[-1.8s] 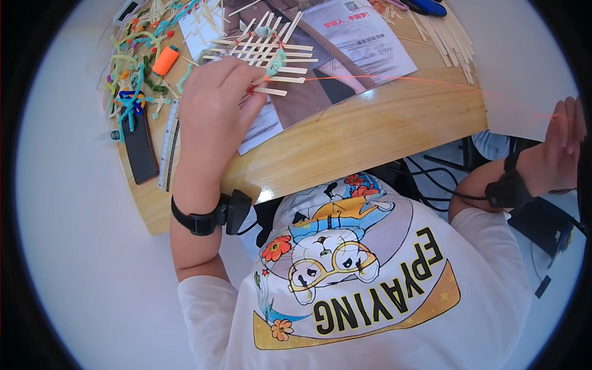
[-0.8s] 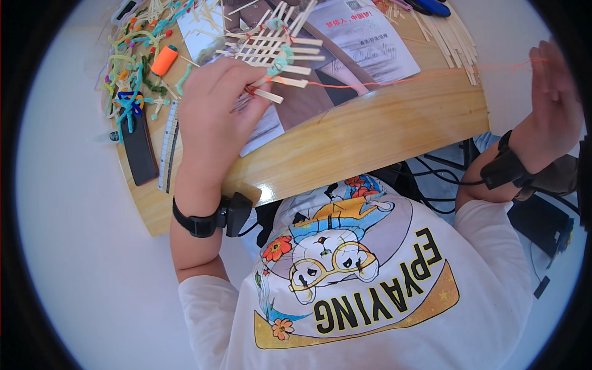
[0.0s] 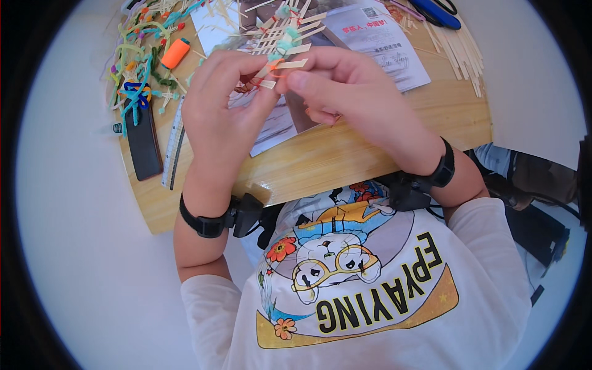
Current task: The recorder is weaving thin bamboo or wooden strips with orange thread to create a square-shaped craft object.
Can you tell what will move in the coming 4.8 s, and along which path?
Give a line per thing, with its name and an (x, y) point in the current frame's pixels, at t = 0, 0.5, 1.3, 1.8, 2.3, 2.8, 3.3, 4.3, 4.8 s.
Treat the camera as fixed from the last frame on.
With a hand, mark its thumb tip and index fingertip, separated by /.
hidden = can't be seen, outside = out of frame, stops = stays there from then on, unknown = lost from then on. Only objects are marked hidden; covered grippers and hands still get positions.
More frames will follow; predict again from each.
woven bamboo strip lattice: (273, 41) (272, 42) (288, 45) (294, 67) (291, 70) (291, 71) (288, 66) (285, 64) (291, 60)
length of orange thread: (289, 76) (308, 107) (332, 98) (326, 106) (353, 104) (353, 104) (347, 104) (376, 115) (379, 118)
left hand: (268, 79)/(263, 61) (268, 75)/(257, 61) (280, 84)/(273, 65) (297, 112)/(297, 91) (310, 135)/(302, 95) (307, 124)/(303, 94) (287, 107)/(286, 100) (290, 105)/(287, 98) (308, 103)/(303, 86)
right hand: (292, 74)/(281, 83) (282, 81)/(295, 96) (330, 60)/(328, 76) (332, 110)/(344, 104) (350, 80)/(336, 70) (372, 84)/(360, 75) (366, 111)/(369, 101) (394, 125)/(395, 117) (398, 75)/(380, 79)

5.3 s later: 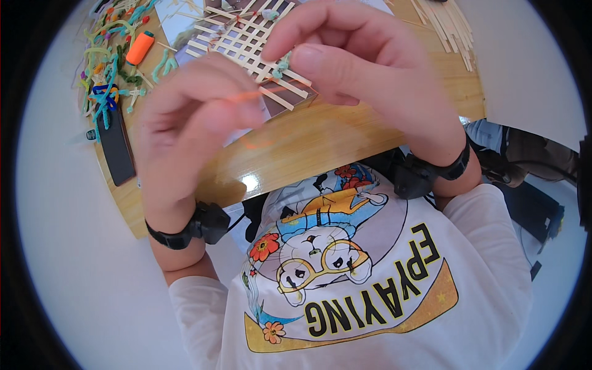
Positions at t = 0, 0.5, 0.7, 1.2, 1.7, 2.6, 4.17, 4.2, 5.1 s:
woven bamboo strip lattice: (247, 46) (247, 46) (247, 46) (247, 46) (247, 46) (247, 46) (251, 43) (251, 44) (235, 19)
length of orange thread: (257, 92) (172, 96) (153, 91) (112, 105) (246, 45) (259, 42) (266, 40) (265, 41) (288, 11)
left hand: (247, 109)/(255, 106) (43, 183)/(58, 204) (36, 217)/(37, 228) unknown
right hand: (288, 53)/(273, 56) (319, 72)/(280, 40) (298, 45)/(262, 29) outside (323, 23)/outside (280, 42)/(259, 35) (280, 39)/(278, 38) (280, 38)/(278, 37) (319, 1)/outside

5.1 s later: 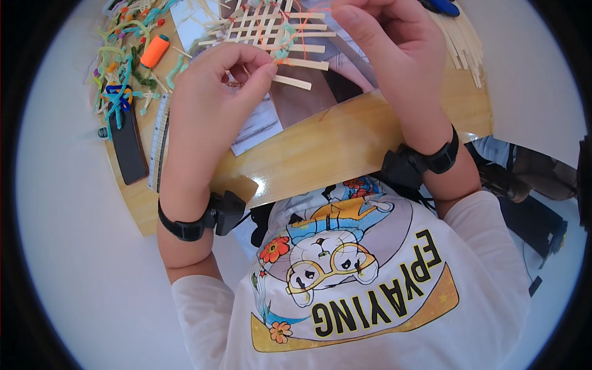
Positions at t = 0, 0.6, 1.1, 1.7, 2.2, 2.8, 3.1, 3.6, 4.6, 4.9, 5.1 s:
woven bamboo strip lattice: (253, 33) (243, 27) (251, 24) (252, 26) (251, 28) (234, 33) (236, 33) (250, 71) (255, 77) (253, 67) (263, 54)
length of orange thread: (305, 28) (285, 50) (284, 49) (285, 49) (286, 49) (288, 46) (292, 47) (268, 27) (282, 50) (279, 53) (270, 48)
left hand: (272, 70)/(261, 67) (267, 63)/(258, 61) (274, 63)/(266, 58) (281, 64)/(272, 58) (278, 64)/(272, 59) (281, 64)/(273, 60) (279, 66)/(276, 57) (267, 61)/(257, 50) (271, 67)/(268, 62) (262, 64)/(254, 59) (257, 62)/(246, 58)
right hand: (335, 19)/(334, 12) (305, 60)/(305, 48) (307, 52)/(305, 41) (309, 52)/(311, 39) (309, 54)/(307, 41) (308, 52)/(300, 38) (307, 51)/(304, 38) (300, 54)/(294, 45) (299, 61)/(297, 53) (300, 52)/(293, 45) (303, 48)/(294, 39)

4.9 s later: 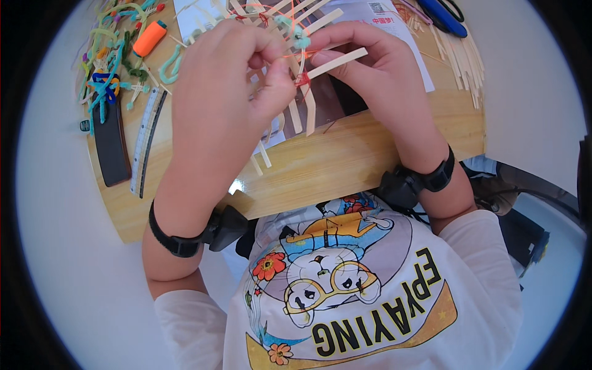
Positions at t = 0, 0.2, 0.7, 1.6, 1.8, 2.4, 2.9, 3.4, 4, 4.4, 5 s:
woven bamboo strip lattice: (263, 67) (275, 54) (265, 60) (262, 33) (257, 36) (273, 38) (260, 40) (263, 51) (268, 56) stops
length of orange thread: (294, 55) (285, 48) (261, 45) (293, 62) (292, 64) (309, 78) (328, 57) (343, 51) (324, 65) (314, 46) (313, 37)
left hand: (273, 65)/(265, 58) (268, 61)/(257, 56) (188, 36)/(202, 33) (281, 75)/(269, 75) (283, 81)/(276, 80) (288, 91)/(282, 87) (282, 88)/(273, 87) (286, 94)/(278, 89) (294, 94)/(277, 92) (288, 84)/(271, 79) (296, 90)/(282, 74)
right hand: (317, 57)/(308, 48) (320, 53)/(310, 42) (319, 51)/(310, 44) (308, 58)/(291, 54) (315, 54)/(302, 39) (334, 39)/(305, 17) (368, 26)/(346, 8) (340, 22)/(333, 10) (350, 11)/outside (333, 22)/(331, 12) (299, 15)/(313, 12)

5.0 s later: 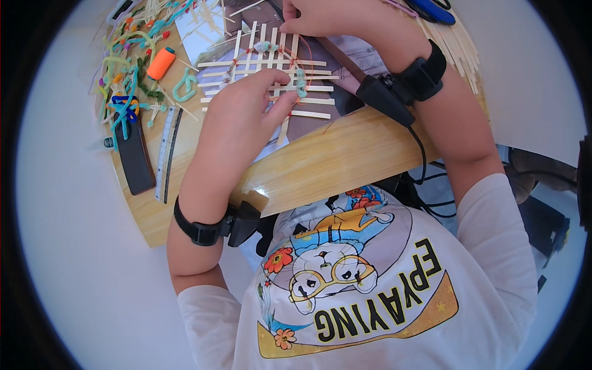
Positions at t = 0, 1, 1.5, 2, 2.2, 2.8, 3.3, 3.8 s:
woven bamboo strip lattice: (264, 73) (263, 78) (265, 81) (263, 87) (262, 87) (260, 91) (263, 97) (285, 120)
length of orange thread: (306, 46) (292, 63) (305, 55) (273, 78) (260, 67) (170, 105) (165, 114) (263, 91)
left hand: (294, 98)/(281, 85) (285, 91)/(277, 78) (264, 101)/(260, 83) (248, 87)/(242, 81) (219, 59)/(217, 56) (65, 101)/(69, 96) (58, 100)/(67, 81) (192, 9)/outside
right hand: (290, 28)/(304, 22) (301, 57)/(298, 54) (337, 82)/(336, 63) (328, 93)/(328, 81) (330, 91)/(331, 82) (331, 87)/(332, 79) (327, 80)/(326, 67) (225, 26)/(201, 53)

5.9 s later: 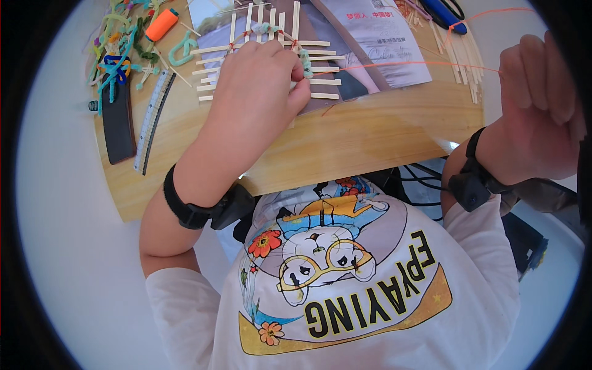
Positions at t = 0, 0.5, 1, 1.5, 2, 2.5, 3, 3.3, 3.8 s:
woven bamboo strip lattice: (263, 65) (262, 66) (262, 60) (267, 60) (267, 60) (267, 60) (267, 60) (262, 59) (268, 33)
length of orange thread: hidden hidden hidden (326, 42) (318, 61) (316, 33) (354, 72) (334, 73) (338, 47)
left hand: (297, 81)/(289, 76) (297, 81)/(288, 77) (301, 81)/(288, 78) (305, 62)/(289, 31) (305, 69)/(303, 58) (294, 46)/(290, 42) (294, 62)/(283, 51) (296, 93)/(283, 79) (283, 69)/(276, 63)

